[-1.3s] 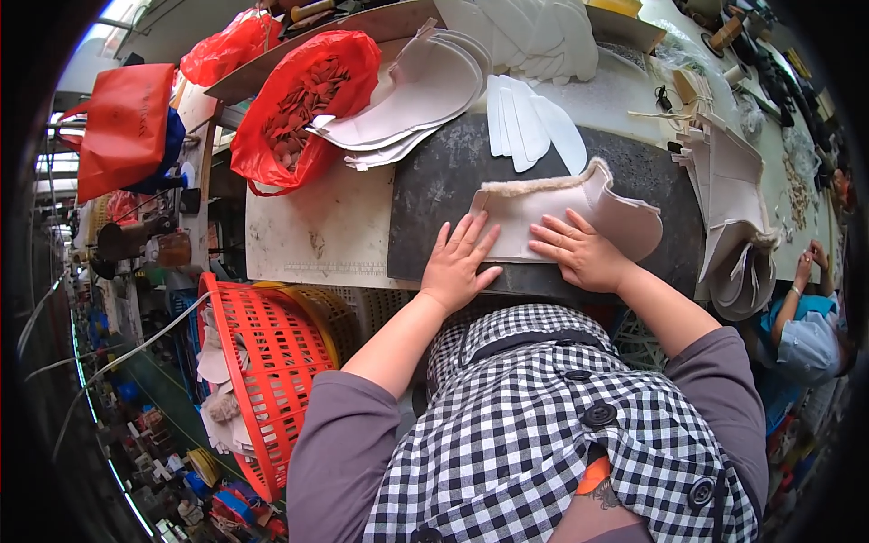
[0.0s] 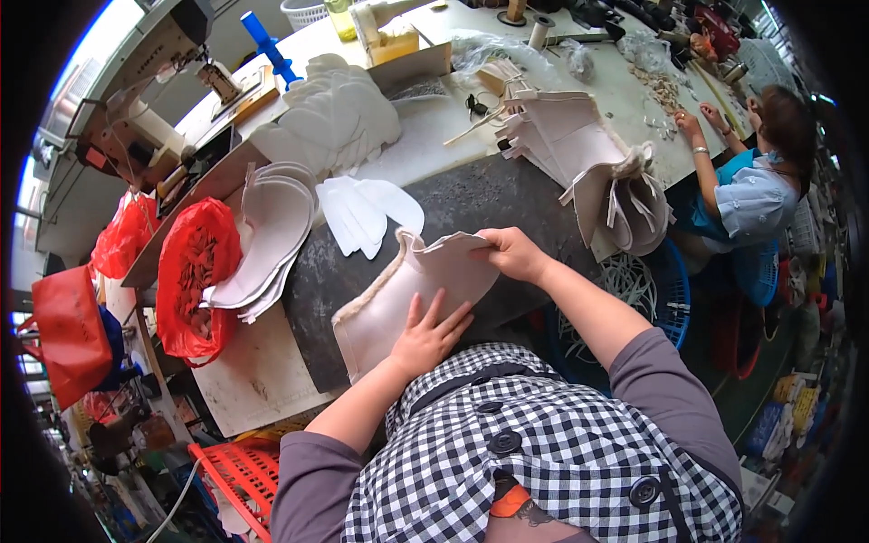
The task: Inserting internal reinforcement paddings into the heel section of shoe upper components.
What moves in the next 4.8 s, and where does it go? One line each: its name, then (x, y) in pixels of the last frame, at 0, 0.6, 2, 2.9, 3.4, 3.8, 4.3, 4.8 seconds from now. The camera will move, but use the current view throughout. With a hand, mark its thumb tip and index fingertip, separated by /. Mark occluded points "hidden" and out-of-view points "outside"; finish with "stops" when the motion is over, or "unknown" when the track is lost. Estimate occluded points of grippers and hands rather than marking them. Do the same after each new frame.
fur-trimmed white boot upper: (411, 296) (541, 150) stops
fur-trimmed white boot upper: (267, 233) (267, 233) (348, 235) (342, 252) (428, 253) (401, 263) (377, 281) (371, 283)
white heel padding piece: (395, 204) (395, 204) hidden (453, 256) (405, 360) (390, 330) (360, 253) (369, 336)
fanned stack of white heel paddings: (350, 216) (350, 216) (393, 168) (408, 190) stops
left hand: (453, 338)/(468, 314) (394, 283)/(395, 260) (417, 211)/(405, 185) (330, 287)/(335, 260) (405, 279)/(403, 273) (359, 261)/(361, 260) (433, 338)/(425, 319) (357, 334)/(343, 306)
right hand: (479, 252)/(471, 245) (606, 253)/(611, 267) (432, 187)/(435, 162) (473, 254)/(458, 241) (433, 339)/(424, 333) (418, 325)/(417, 314) (382, 264)/(375, 250) (388, 323)/(377, 309)

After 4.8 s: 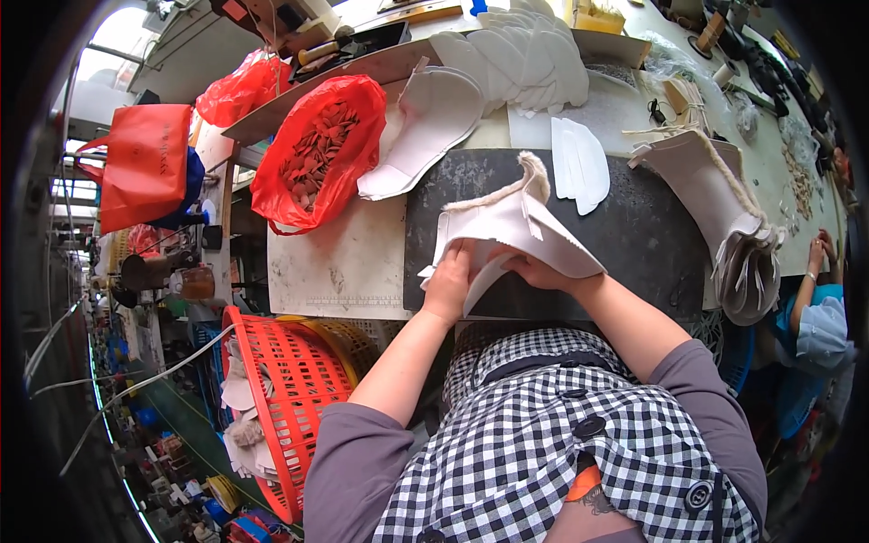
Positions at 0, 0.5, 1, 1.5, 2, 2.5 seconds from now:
white heel padding piece: (489, 276) (491, 254) (493, 256) (493, 259) (508, 258) (522, 257)
left hand: (470, 269)/(470, 237) (472, 258)/(467, 238) (472, 260)/(467, 244) (473, 275)/(472, 259) (523, 293)/(499, 253) (522, 294)/(502, 251)
right hand: (507, 272)/(502, 254) (503, 241)/(510, 217) (514, 233)/(513, 217) (515, 238)/(513, 228) (515, 236)/(512, 231) (545, 236)/(536, 229)

